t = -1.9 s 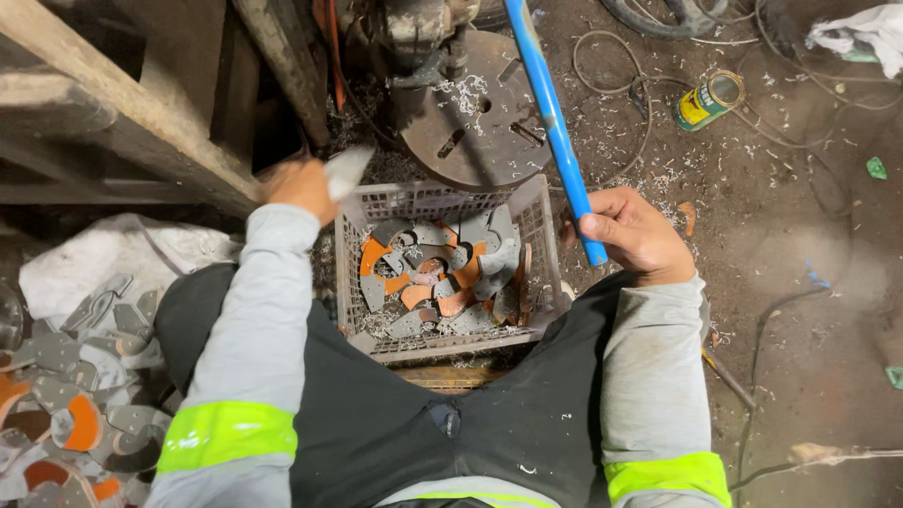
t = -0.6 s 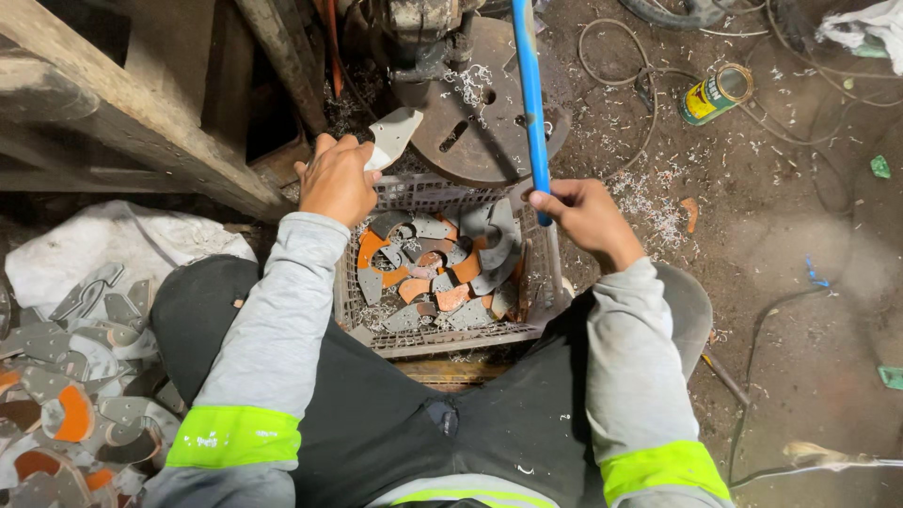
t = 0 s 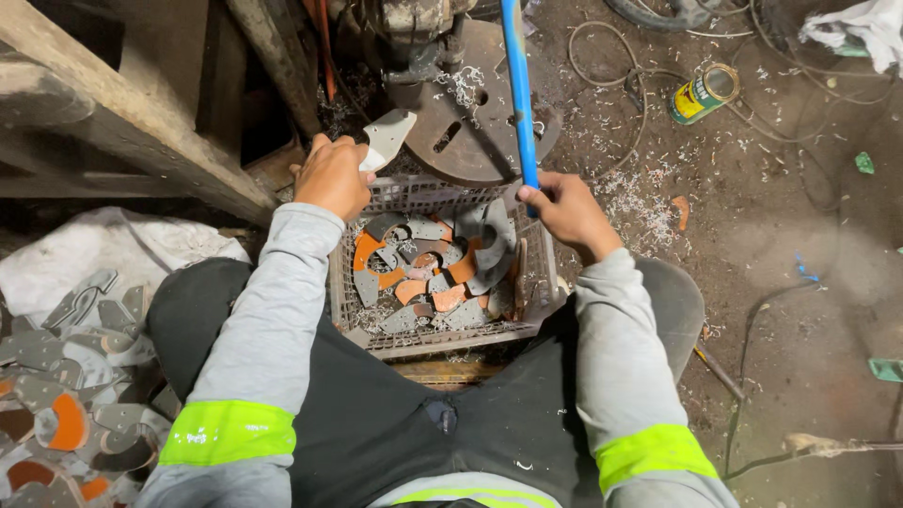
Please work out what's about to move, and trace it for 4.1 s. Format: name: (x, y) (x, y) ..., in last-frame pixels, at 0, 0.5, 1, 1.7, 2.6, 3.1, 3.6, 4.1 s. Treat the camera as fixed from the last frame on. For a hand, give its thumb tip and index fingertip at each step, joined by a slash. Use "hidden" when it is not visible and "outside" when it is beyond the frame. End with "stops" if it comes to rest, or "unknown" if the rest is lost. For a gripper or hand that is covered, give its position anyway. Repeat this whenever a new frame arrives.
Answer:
blue pipe lever handle: (521, 92) (531, 100) (550, 121) (520, 95) (545, 119) stops
curved gray plastic piece: (380, 144) (379, 142) (389, 136) (394, 135) (398, 134) (487, 346) (392, 151) (389, 141)
left hand: (371, 177)/(371, 160) (370, 179)/(371, 158) (375, 170)/(374, 156) (380, 161)/(384, 141) (384, 163)/(387, 144) (455, 312)/(462, 313) (388, 151)/(401, 149) (387, 139)/(398, 140)
right hand: (523, 192)/(524, 195) (538, 207)/(536, 211) (581, 224)/(572, 234) (521, 195)/(527, 194) (552, 224)/(550, 226) (575, 233)/(572, 238) (574, 229)/(561, 232) (565, 227)/(554, 229)

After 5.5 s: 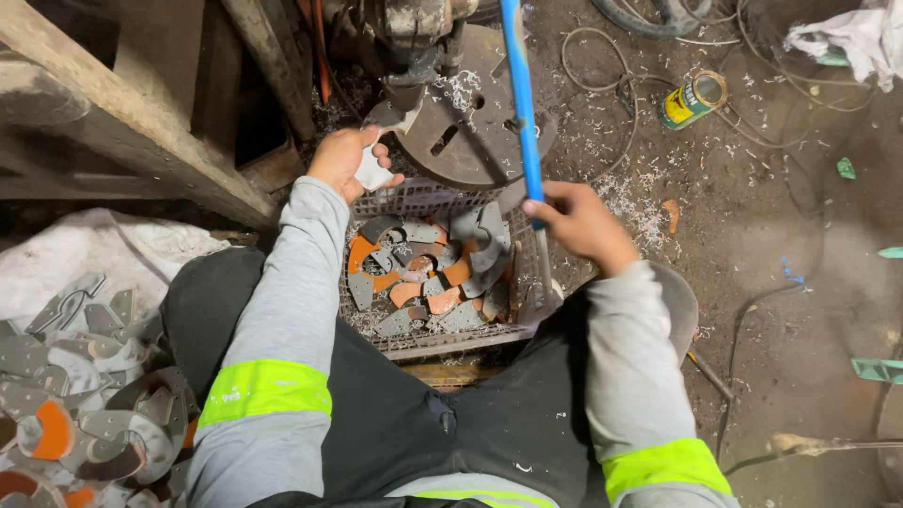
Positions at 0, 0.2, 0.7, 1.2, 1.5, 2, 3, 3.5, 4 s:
blue pipe lever handle: (523, 102) (548, 123) (540, 120) (517, 94) (547, 123) stops
curved gray plastic piece: (378, 137) (374, 136) (362, 149) (358, 147) (354, 178) (357, 175) (77, 237) hidden hidden
left hand: (374, 127)/(382, 132) (369, 128)/(379, 134) (365, 151)/(370, 156) (360, 150)/(366, 155) (362, 177)/(364, 174) (371, 142)/(367, 182) (119, 262)/(110, 288) (469, 310)/(461, 297) (492, 281)/(475, 278)
right hand: (525, 209)/(526, 210) (554, 219)/(546, 222) (555, 224)/(548, 231) (524, 206)/(527, 209) (575, 225)/(567, 232) (570, 224)/(556, 228) (574, 223)/(557, 221) (572, 217)/(551, 213) (572, 218)/(549, 214)

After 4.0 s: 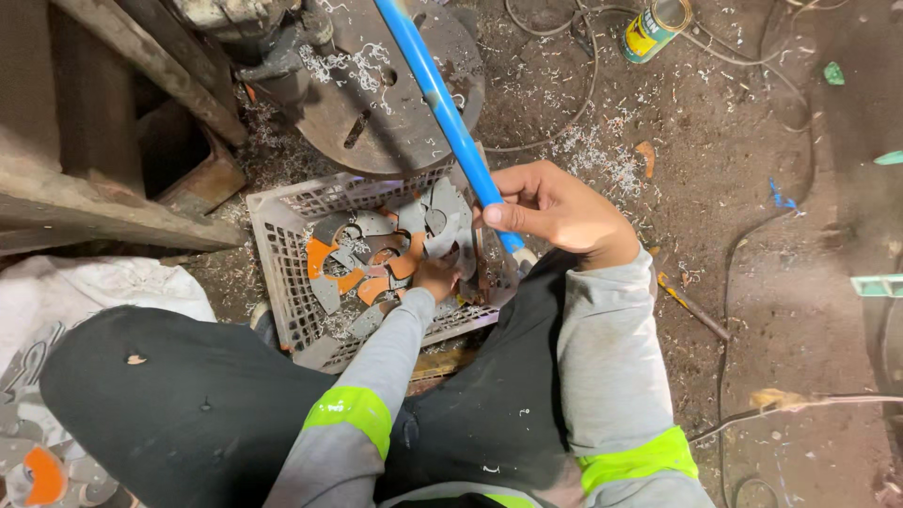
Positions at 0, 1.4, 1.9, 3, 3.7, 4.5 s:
blue pipe lever handle: (449, 119) (443, 109) (454, 116) (438, 107) (422, 74) (445, 101)
curved gray plastic piece: hidden hidden (418, 242) (313, 144) stops
left hand: (464, 269)/(448, 267) (459, 249)/(460, 250) (420, 243)/(413, 230) (313, 185)/(300, 154) stops
right hand: (489, 217)/(471, 212) (479, 219)/(471, 218) (486, 223)/(475, 218) (478, 224)/(470, 223) (442, 187)/(451, 181) (478, 216)/(482, 224)

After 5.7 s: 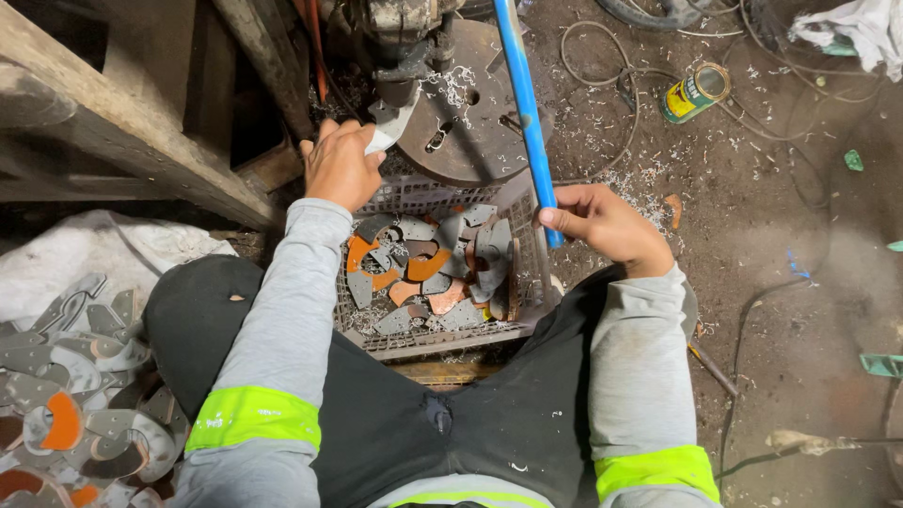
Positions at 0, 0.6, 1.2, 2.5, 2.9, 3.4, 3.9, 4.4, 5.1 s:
blue pipe lever handle: (528, 113) (543, 121) (548, 124) (529, 114) (522, 103) (513, 96) (510, 89) (529, 111) (540, 121)
curved gray plastic piece: (388, 128) (384, 127) (385, 130) (370, 146) (369, 141) (369, 143) (373, 144) stops
left hand: (377, 159)/(374, 135) (375, 160)/(374, 136) (377, 161)/(375, 135) (363, 182)/(360, 153) (361, 181)/(360, 157) (362, 182)/(360, 158) (362, 181)/(360, 163) (369, 203)/(369, 183) (363, 140)/(385, 142)
right hand: (543, 217)/(540, 225) (569, 222)/(562, 234) (565, 223)/(560, 235) (544, 218)/(538, 225) (530, 209)/(533, 219) (523, 197)/(527, 200) (515, 187)/(521, 189) (550, 218)/(549, 230) (570, 220)/(558, 229)

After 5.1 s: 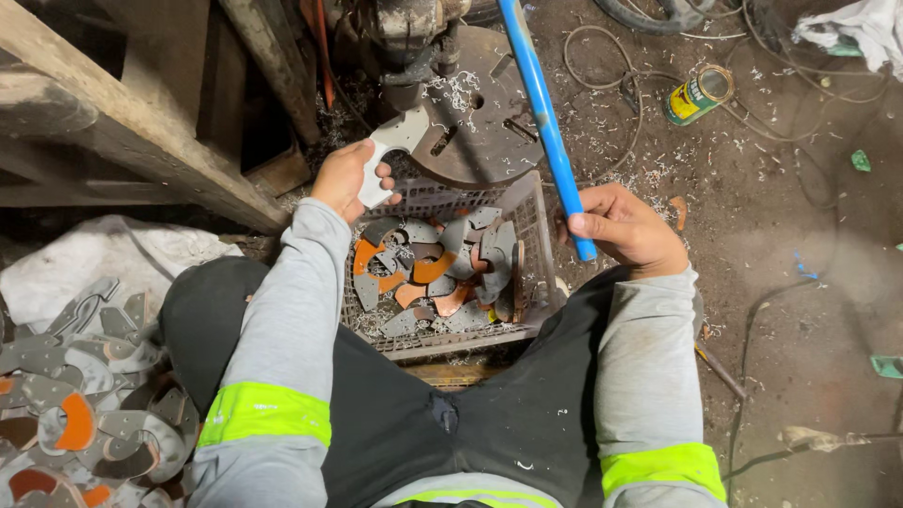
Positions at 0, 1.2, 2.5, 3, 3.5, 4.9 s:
blue pipe lever handle: (546, 124) (547, 124) (530, 114) (547, 127) (547, 126) (556, 131)
curved gray plastic piece: (384, 147) (373, 135) (362, 154) (370, 193) (373, 186) hidden
left hand: (370, 142)/(391, 145) (364, 127)/(377, 132) (349, 146)/(364, 151) (385, 192)/(387, 184) (404, 181)/(377, 202) (403, 241)/(395, 221)
right hand: (575, 223)/(563, 232) (581, 226)/(569, 235) (534, 214)/(529, 219) (567, 229)/(562, 236) (562, 222)/(551, 223) (567, 221)/(549, 220)

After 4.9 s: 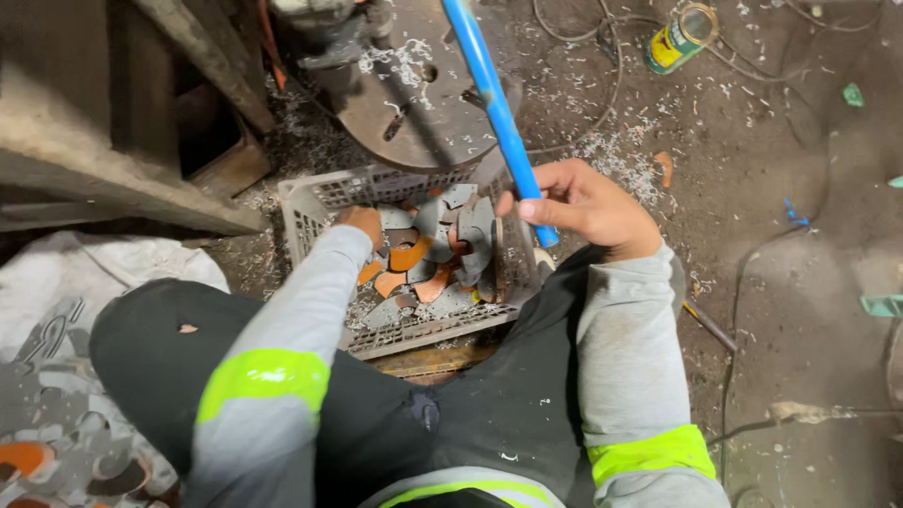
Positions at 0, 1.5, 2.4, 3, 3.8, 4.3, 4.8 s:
blue pipe lever handle: (499, 113) (490, 99) (480, 97) (465, 78) (503, 105) (482, 98) (476, 88)
curved gray plastic piece with dark patch: hidden (345, 141) (350, 129) (352, 128) (354, 130) (332, 123) (334, 126)
left hand: (374, 237)/(364, 216) (357, 178)/(339, 148) (347, 162)/(343, 132) (349, 159)/(345, 132) (348, 160)/(347, 134) (331, 151)/(324, 126) (333, 151)/(330, 126)
right hand: (522, 213)/(505, 212) (517, 214)/(500, 215) (496, 207)/(488, 202) (481, 182)/(484, 181) (525, 214)/(531, 228) (514, 210)/(508, 216) (496, 201)/(497, 206)

